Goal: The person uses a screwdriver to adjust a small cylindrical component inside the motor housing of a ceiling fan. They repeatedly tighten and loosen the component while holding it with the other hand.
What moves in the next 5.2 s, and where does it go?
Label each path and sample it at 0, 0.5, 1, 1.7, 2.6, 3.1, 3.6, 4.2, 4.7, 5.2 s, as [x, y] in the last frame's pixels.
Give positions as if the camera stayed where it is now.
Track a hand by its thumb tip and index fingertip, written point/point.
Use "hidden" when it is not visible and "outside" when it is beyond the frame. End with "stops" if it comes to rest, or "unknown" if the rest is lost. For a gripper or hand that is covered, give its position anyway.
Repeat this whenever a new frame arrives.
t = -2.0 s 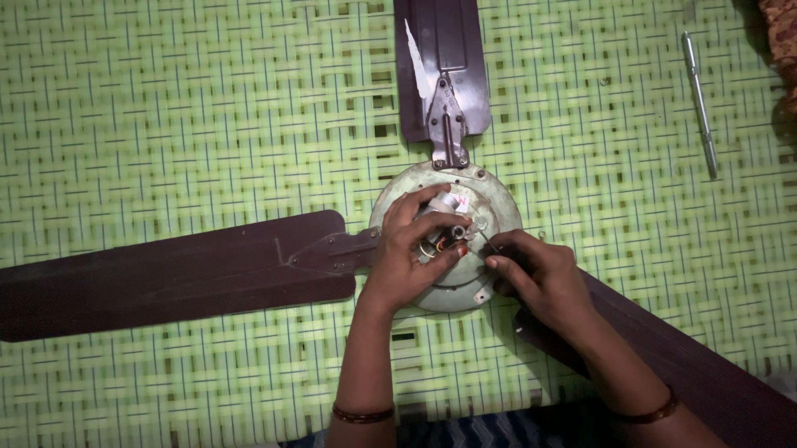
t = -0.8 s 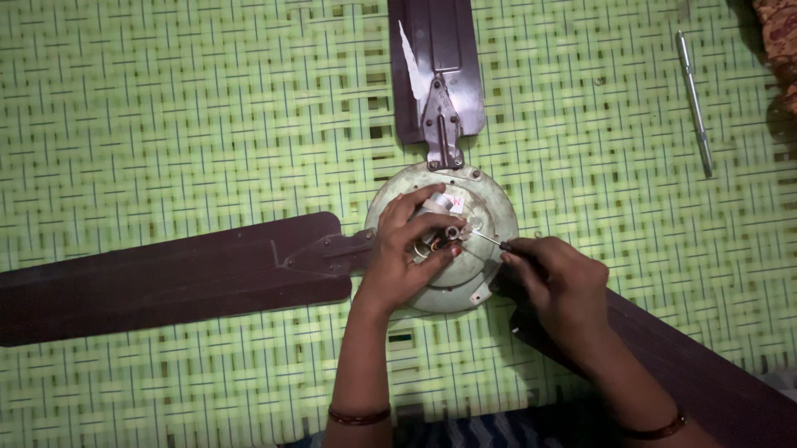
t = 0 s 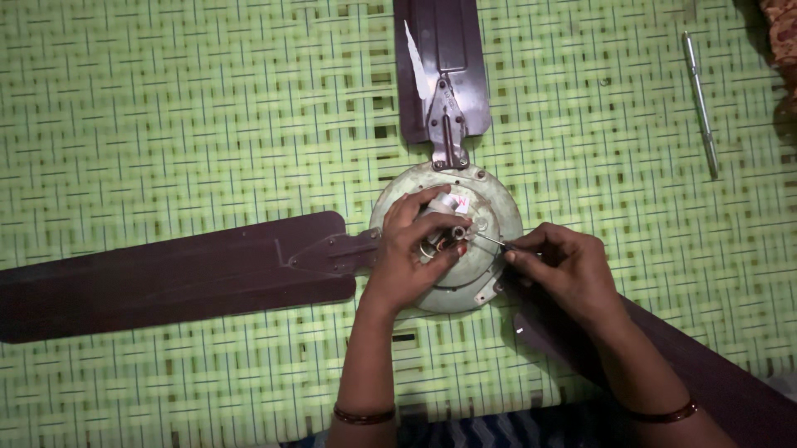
small black-handled screwdriver: [512, 246] [514, 244] [509, 247] [505, 254] [505, 253] [501, 255] [498, 260] [502, 255] [495, 260] [516, 246]
left hand: [463, 251]/[464, 224] [463, 251]/[464, 224] [463, 252]/[463, 224] [465, 252]/[463, 224] [464, 253]/[464, 224] [460, 257]/[452, 188] stops
right hand: [511, 257]/[512, 250] [512, 253]/[514, 241] [507, 257]/[511, 242] [511, 249]/[498, 264] [512, 259]/[502, 260] [494, 263]/[503, 251] [498, 257]/[499, 265] [497, 260]/[507, 255] [498, 264]/[502, 267] [525, 244]/[521, 249]

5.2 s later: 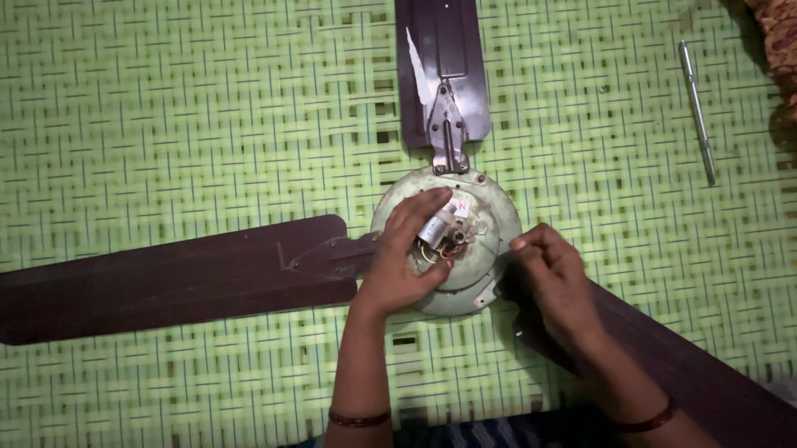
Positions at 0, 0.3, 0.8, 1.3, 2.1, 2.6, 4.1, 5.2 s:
small black-handled screwdriver: [512, 249] [513, 245] [512, 247] [508, 245] [492, 283] [496, 283] [505, 255] [477, 267]
silver cylindrical capacitor: [436, 228] [429, 232] [432, 251] [442, 260] [445, 259] [445, 262] [441, 258] [428, 240]
left hand: [447, 264]/[451, 193] [430, 275]/[438, 196] [441, 285]/[435, 217] [450, 282]/[432, 218] [444, 276]/[444, 246] [440, 278]/[438, 248] [443, 277]/[439, 249] [435, 266]/[440, 216]
right hand: [521, 247]/[516, 252] [519, 248]/[515, 248] [516, 254]/[516, 246] [517, 251]/[509, 237] [481, 281]/[477, 260] [486, 281]/[477, 259] [511, 260]/[510, 244] [475, 278]/[482, 266]

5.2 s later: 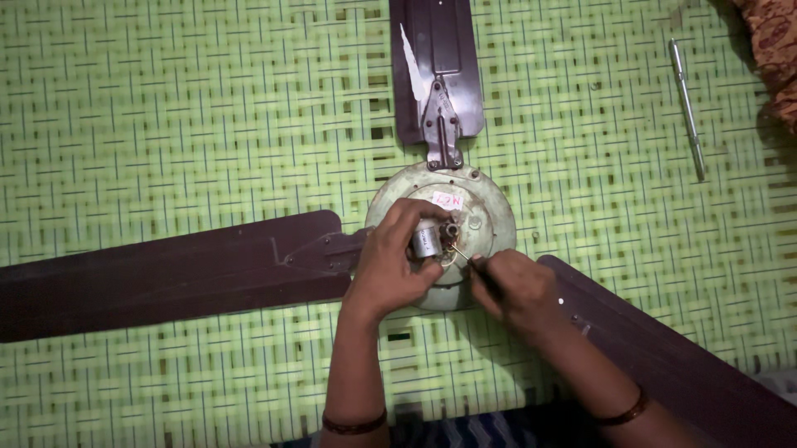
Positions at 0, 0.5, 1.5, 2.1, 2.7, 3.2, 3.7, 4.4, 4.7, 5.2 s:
small black-handled screwdriver: [474, 265] [482, 264] [473, 262] [487, 253] [503, 258] [501, 264] [499, 262] [505, 244] [504, 245] [497, 252]
silver cylindrical capacitor: [426, 238] [428, 238] [432, 217] [444, 210] [444, 208] [443, 208] [441, 210] [434, 223] [432, 223] [434, 212]
left hand: [433, 264]/[438, 213] [431, 261]/[443, 214] [416, 234]/[418, 201] [418, 246]/[444, 210] [461, 258]/[451, 229] [459, 258]/[451, 227] [440, 257]/[451, 224] [454, 260]/[442, 196] [460, 262]/[440, 199] [466, 261]/[465, 224]
right hand: [473, 276]/[480, 265] [480, 273]/[486, 259] [472, 270]/[482, 266] [486, 264]/[489, 253] [508, 260]/[516, 259] [505, 267]/[513, 267] [502, 268]/[508, 263] [511, 247]/[510, 241] [499, 253]/[505, 239] [497, 258]/[496, 244]

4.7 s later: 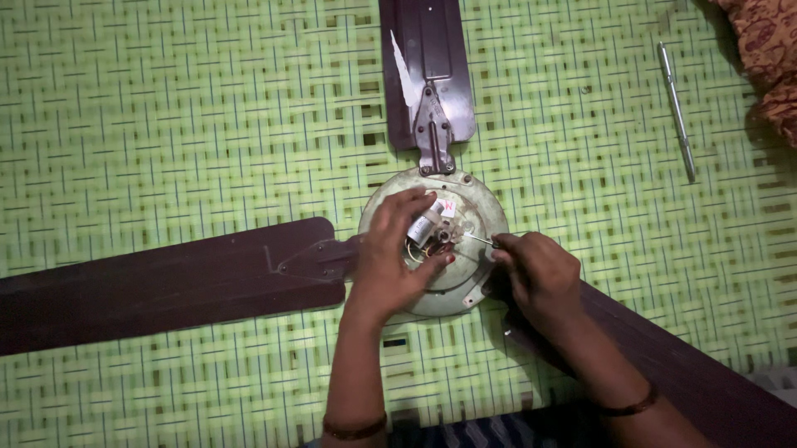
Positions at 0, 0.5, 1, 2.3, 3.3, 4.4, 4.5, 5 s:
small black-handled screwdriver: [496, 244] [489, 251] [486, 251] [501, 254] [486, 258] [490, 252] [489, 252] [495, 249]
left hand: [453, 261]/[432, 200] [459, 261]/[457, 224] stops
right hand: [492, 252]/[497, 238] [489, 257]/[488, 243] [498, 246]/[482, 263] [503, 255]/[500, 251] [487, 261]/[479, 247] [490, 258]/[484, 246] [488, 257]/[483, 242] [504, 258]/[504, 243]

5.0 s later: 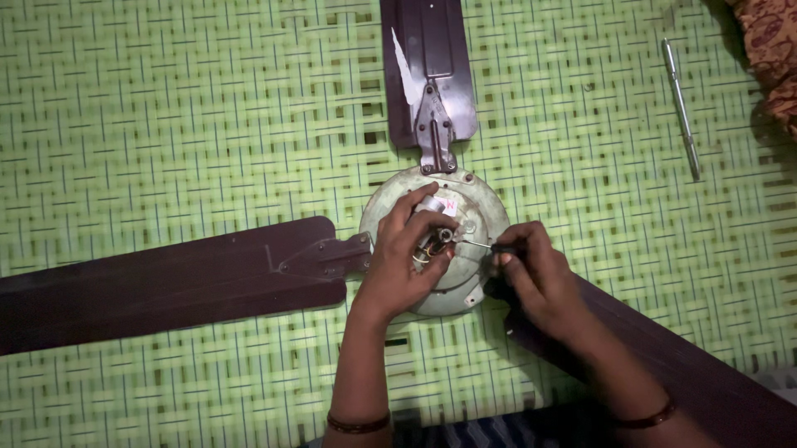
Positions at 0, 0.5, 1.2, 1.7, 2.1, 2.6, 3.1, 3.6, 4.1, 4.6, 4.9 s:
small black-handled screwdriver: [496, 248] [494, 248] [491, 254] [505, 239] [498, 241] [493, 249] [493, 248] [495, 249] [493, 250] [482, 259] [487, 253]
right hand: [505, 256]/[504, 242] [507, 256]/[496, 237] [495, 263]/[496, 250] [514, 244]/[503, 237] [509, 246]/[498, 236] [499, 254]/[495, 249] [494, 255]/[490, 246] [498, 247]/[490, 250] [495, 250]/[489, 251] [487, 263]/[485, 258] [490, 260]/[488, 248]

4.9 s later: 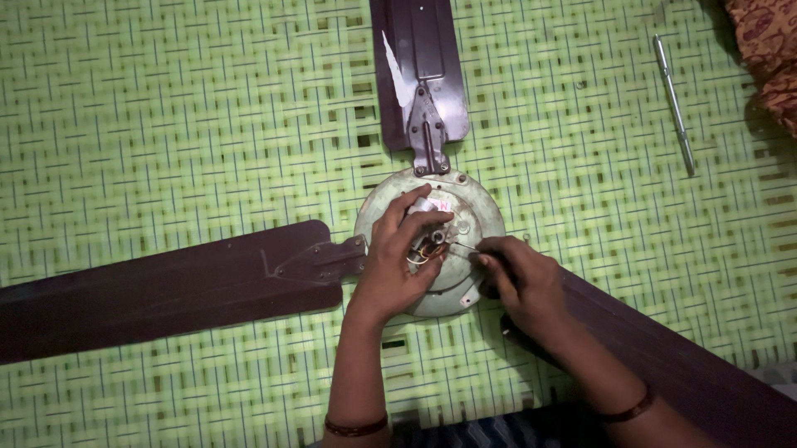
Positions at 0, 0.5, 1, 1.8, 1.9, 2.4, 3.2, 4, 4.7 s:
small black-handled screwdriver: [482, 253] [475, 255] [479, 253] [493, 234] [490, 239] [485, 244] [471, 254] [471, 258] [477, 251]
silver cylindrical capacitor: [420, 210] [419, 211] [422, 211] [410, 241] [410, 247] [432, 264] stops
left hand: [441, 261]/[446, 217] [441, 260]/[445, 217] [439, 260]/[446, 215] [417, 280]/[416, 206] [420, 279]/[412, 207] [440, 286]/[421, 217] [436, 286]/[427, 216] stops
right hand: [486, 259]/[483, 248] [483, 256]/[469, 261] [481, 265]/[474, 246] [500, 244]/[494, 227] [496, 246]/[488, 231] [488, 251]/[485, 237] [471, 261]/[472, 249] [470, 266]/[470, 254] [477, 255]/[477, 244]

